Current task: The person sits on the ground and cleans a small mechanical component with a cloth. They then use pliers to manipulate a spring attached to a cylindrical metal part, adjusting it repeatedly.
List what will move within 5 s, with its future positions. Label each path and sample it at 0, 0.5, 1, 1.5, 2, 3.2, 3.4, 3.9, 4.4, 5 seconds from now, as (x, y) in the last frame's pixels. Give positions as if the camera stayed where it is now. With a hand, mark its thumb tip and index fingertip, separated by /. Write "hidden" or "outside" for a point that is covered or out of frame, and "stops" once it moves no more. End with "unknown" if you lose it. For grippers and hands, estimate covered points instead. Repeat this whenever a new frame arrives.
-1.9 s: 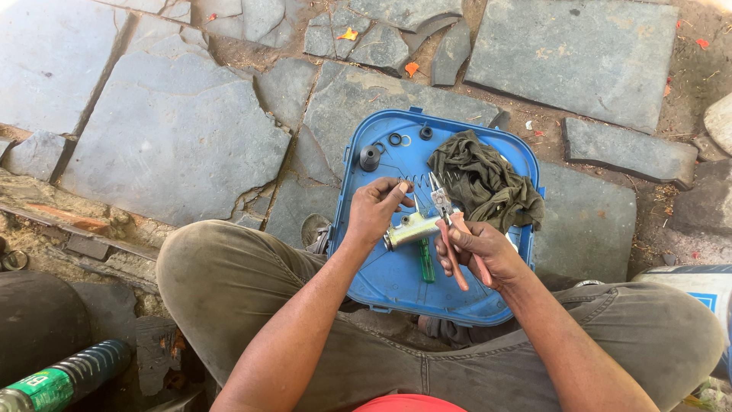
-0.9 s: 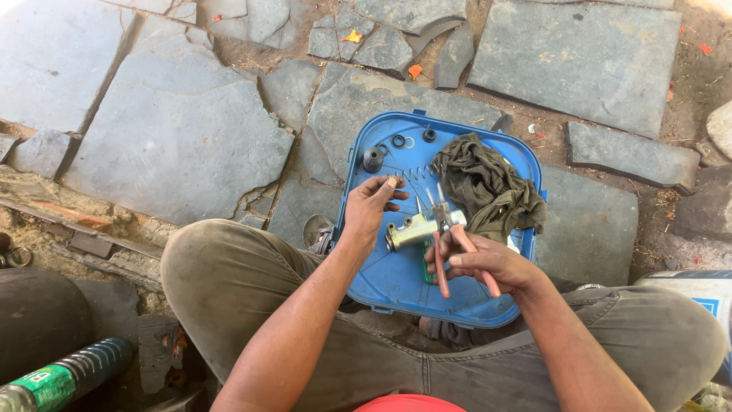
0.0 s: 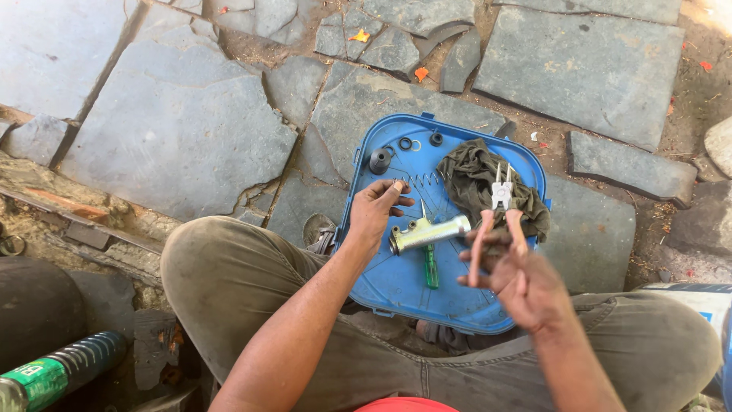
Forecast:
orange-handled pliers: (501, 213) (442, 229) (444, 227) (445, 228) (445, 229) (437, 233) (440, 232) stops
metal coil spring: (422, 180) (431, 187) (438, 190) (444, 189) (443, 191) (441, 191) (446, 193) stops
left hand: (399, 184)/(404, 186) (406, 190)/(412, 192) (411, 192)/(417, 194) (416, 195)/(421, 199) (417, 195)/(419, 200) (412, 193)/(420, 196) (418, 196)/(424, 200) (422, 197)/(425, 202) (423, 199)/(426, 204) (416, 193)/(423, 197)
right hand: (512, 245)/(486, 244) (475, 249)/(446, 269) (475, 244)/(448, 266) (463, 247)/(447, 269) (455, 250)/(444, 269) (450, 258)/(440, 277) (453, 258)/(445, 276) (453, 255)/(445, 275) (448, 254)/(439, 272) (451, 253)/(439, 270)

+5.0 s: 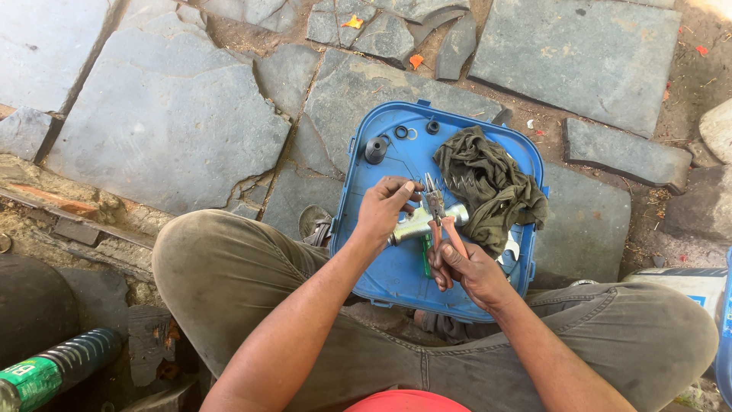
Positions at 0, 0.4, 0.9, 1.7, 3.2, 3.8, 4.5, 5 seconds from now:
orange-handled pliers: (440, 221) (442, 220) (441, 221) (438, 222) (432, 226) stops
metal coil spring: (444, 182) (443, 181) (438, 173) (447, 184) (424, 162) (428, 168) stops
left hand: (411, 183)/(418, 188) (414, 186)/(417, 178) (407, 183)/(410, 178) (418, 188)/(419, 182) (398, 175)/(400, 173) (402, 180)/(406, 175) stops

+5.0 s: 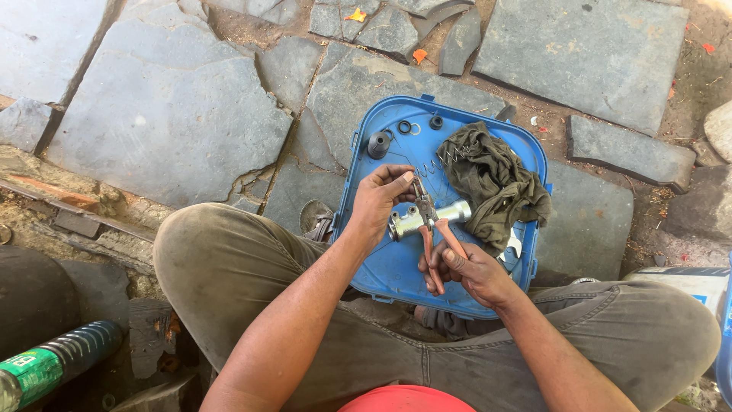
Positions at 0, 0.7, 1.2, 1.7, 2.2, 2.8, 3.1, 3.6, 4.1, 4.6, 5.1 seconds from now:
metal coil spring: (437, 162) (439, 162) (416, 164) (414, 168) (410, 179) (409, 195) (410, 193) (394, 186) (406, 185) (405, 195) (414, 199)
left hand: (408, 176)/(412, 171) (408, 175)/(413, 172) (408, 174)/(412, 172) (406, 172)/(406, 176) (395, 165)/(403, 162) (409, 171)/(409, 177) (411, 171)/(415, 172) (389, 156)/(406, 166) (404, 166)/(414, 168) (412, 173)/(420, 175) (421, 178)/(429, 176)
right hand: (449, 249)/(435, 264) (448, 251)/(435, 265) (450, 250)/(439, 266) (449, 254)/(437, 269) (450, 256)/(436, 255) (445, 260)/(432, 263) (446, 263)/(433, 257) (457, 261)/(434, 258) (465, 254)/(441, 218) (460, 255)/(441, 261) (461, 254)/(440, 260)

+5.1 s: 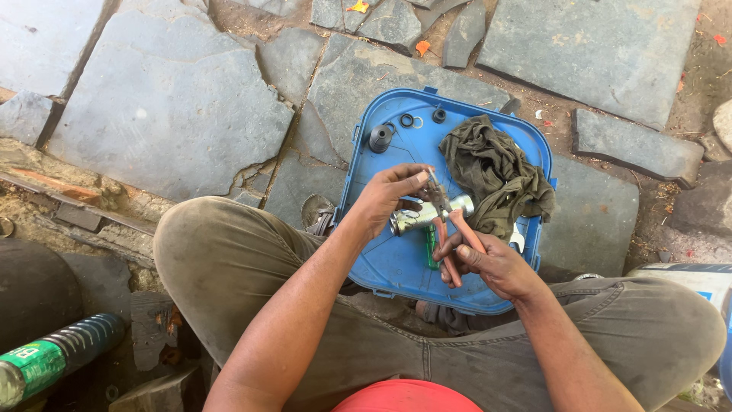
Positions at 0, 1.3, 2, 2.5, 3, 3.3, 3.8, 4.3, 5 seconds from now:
metal coil spring: (415, 195) (419, 182) (419, 182) (418, 182) (411, 176) (412, 178) (416, 184) (419, 185) (416, 179)

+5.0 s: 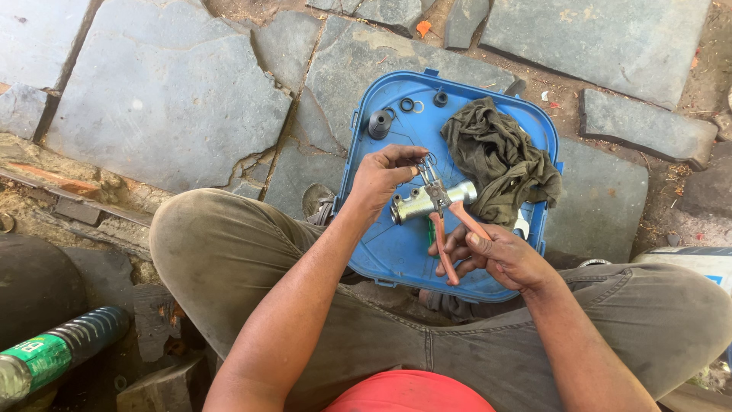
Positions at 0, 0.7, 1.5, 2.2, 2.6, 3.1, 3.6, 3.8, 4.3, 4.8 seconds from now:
left hand: (416, 172)/(424, 153) (419, 175)/(427, 154) (412, 159)/(418, 147) (413, 162)/(427, 155) (415, 160)/(428, 154) (414, 158)/(424, 149) (404, 151)/(418, 139) (410, 158)/(415, 139) (400, 150)/(416, 141) (417, 161)/(422, 149)

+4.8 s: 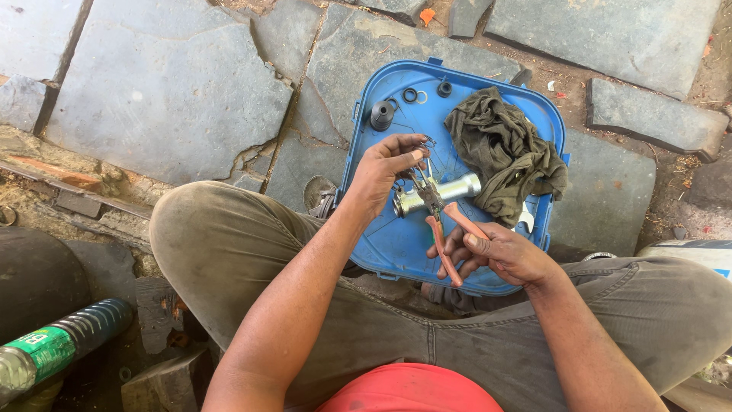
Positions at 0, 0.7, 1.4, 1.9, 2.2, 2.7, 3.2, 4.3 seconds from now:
orange-handled pliers: (439, 211) (438, 210) (437, 214) (436, 214) (435, 213) (436, 214) (436, 215) (431, 225)
left hand: (418, 153)/(423, 141) (421, 155)/(427, 145) (404, 143)/(420, 134) (415, 151)/(429, 143) (416, 154)/(431, 144) (418, 156)/(433, 146) (414, 148)/(426, 135) (410, 145)/(419, 132)
right hand: (472, 235)/(449, 247) (467, 239)/(450, 249) (468, 242)/(452, 253) (465, 240)/(449, 252) (468, 237)/(449, 252) (467, 239)/(447, 252) (470, 243)/(450, 254) (462, 249)/(447, 261)

